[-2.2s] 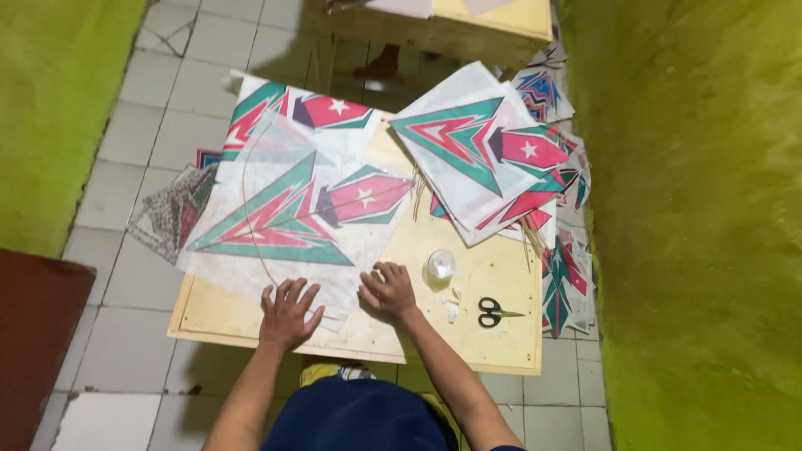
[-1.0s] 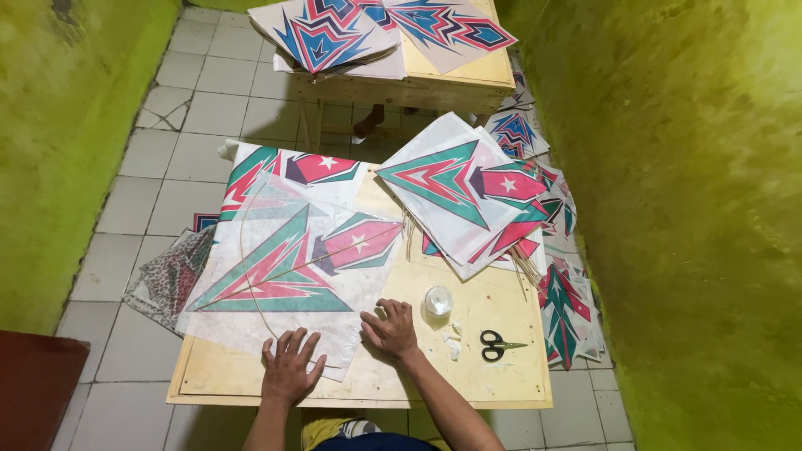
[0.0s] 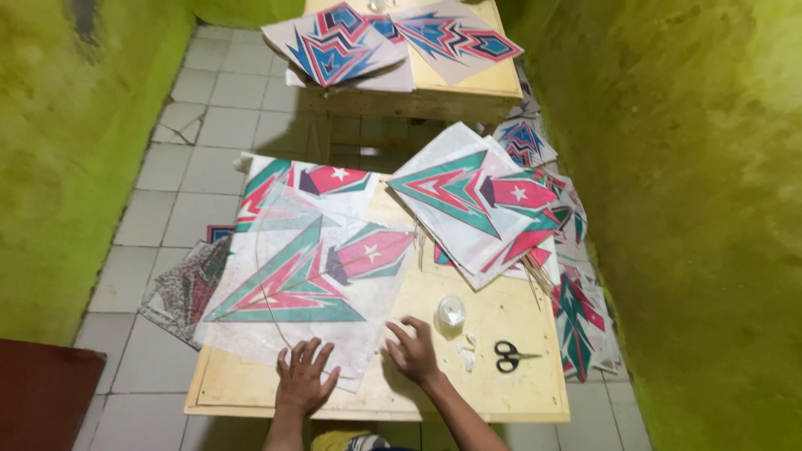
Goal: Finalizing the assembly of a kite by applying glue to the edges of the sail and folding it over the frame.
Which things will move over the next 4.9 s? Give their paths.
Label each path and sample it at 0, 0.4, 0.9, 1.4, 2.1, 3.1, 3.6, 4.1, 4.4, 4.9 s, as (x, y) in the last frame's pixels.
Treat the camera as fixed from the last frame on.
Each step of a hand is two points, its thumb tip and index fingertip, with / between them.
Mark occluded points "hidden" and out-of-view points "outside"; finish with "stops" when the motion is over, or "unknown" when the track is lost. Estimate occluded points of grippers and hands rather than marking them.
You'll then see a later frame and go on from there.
left hand: (338, 371)/(332, 345) (338, 371)/(332, 344) (340, 375)/(332, 355) (333, 388)/(326, 380) (331, 381)/(326, 360) (330, 372)/(322, 347) stops
right hand: (389, 339)/(389, 324) (444, 330)/(449, 319) (445, 318)/(449, 319) (442, 317)/(445, 317) (441, 318)/(451, 311) (369, 352)/(372, 337) (366, 355)/(369, 339) (369, 359)/(367, 342) (369, 356)/(373, 341) (373, 352)/(377, 337)

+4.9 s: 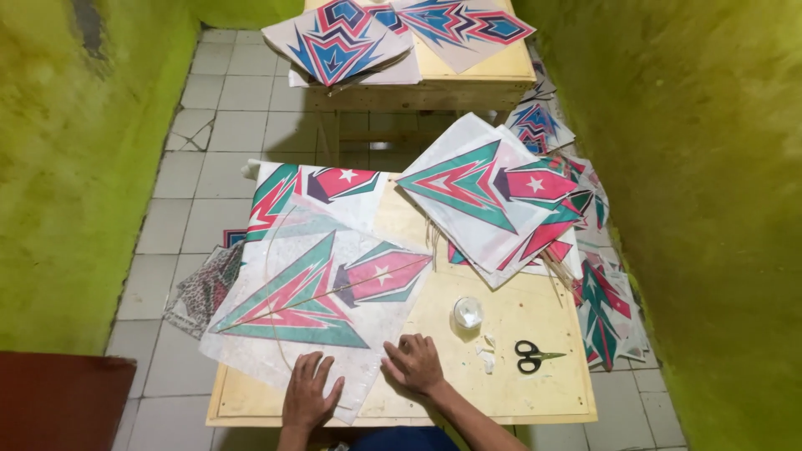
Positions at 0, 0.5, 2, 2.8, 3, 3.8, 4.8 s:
right hand: (383, 359)/(387, 345) (383, 355)/(387, 344) (379, 364)/(378, 356) (382, 359)/(387, 331) (379, 362)/(379, 349) (375, 372)/(373, 357) (378, 364)/(378, 340)

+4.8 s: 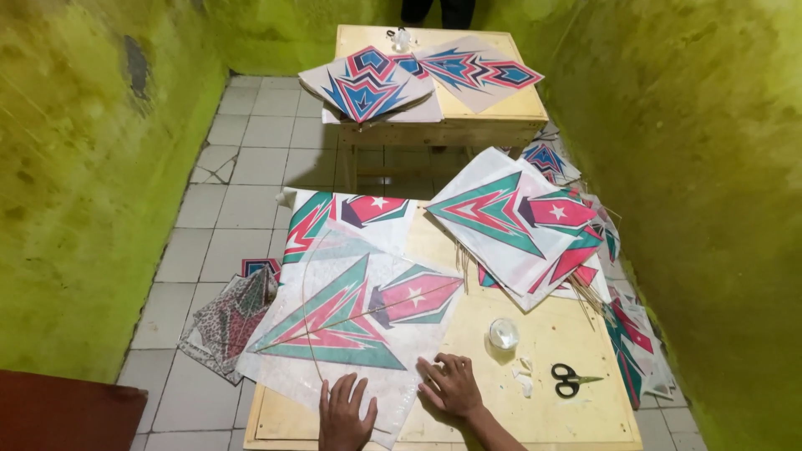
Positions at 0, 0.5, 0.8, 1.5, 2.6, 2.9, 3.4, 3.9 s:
right hand: (419, 384)/(419, 360) (421, 383)/(422, 359) (421, 382)/(421, 365) (418, 395)/(416, 378) (418, 393)/(418, 379) (419, 391)/(419, 376) (420, 388)/(420, 365) (421, 388)/(420, 362)

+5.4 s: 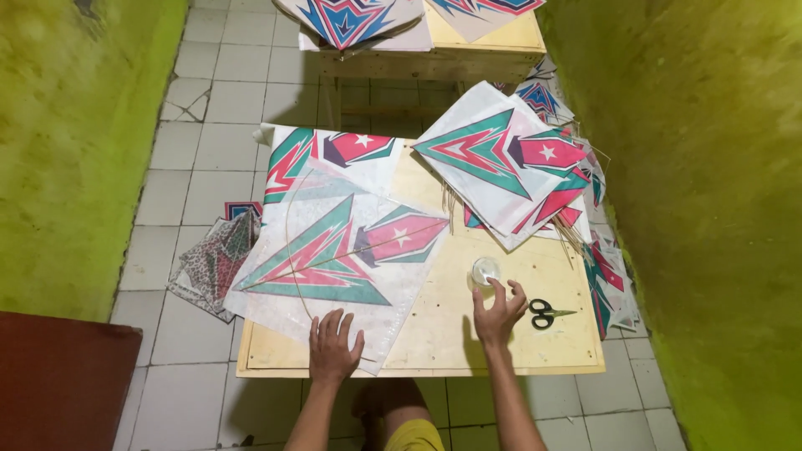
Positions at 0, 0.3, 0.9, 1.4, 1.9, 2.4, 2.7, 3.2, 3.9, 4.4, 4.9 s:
right hand: (477, 291)/(489, 281) (476, 279)/(486, 275) (476, 274)/(484, 276) (486, 293)/(491, 287) (415, 302)/(417, 288) (414, 306)/(410, 297) (412, 305)/(410, 296) (411, 307)/(406, 296) (411, 307)/(413, 295) (412, 303)/(414, 288) (411, 304)/(412, 286)

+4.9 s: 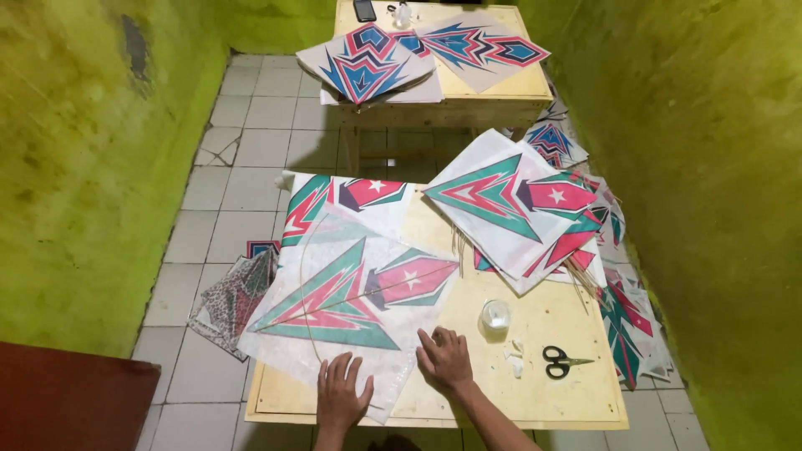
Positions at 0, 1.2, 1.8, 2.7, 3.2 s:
right hand: (419, 350)/(420, 332) (424, 349)/(422, 338) (421, 352)/(419, 342) (418, 355)/(417, 346) (412, 372)/(410, 363)

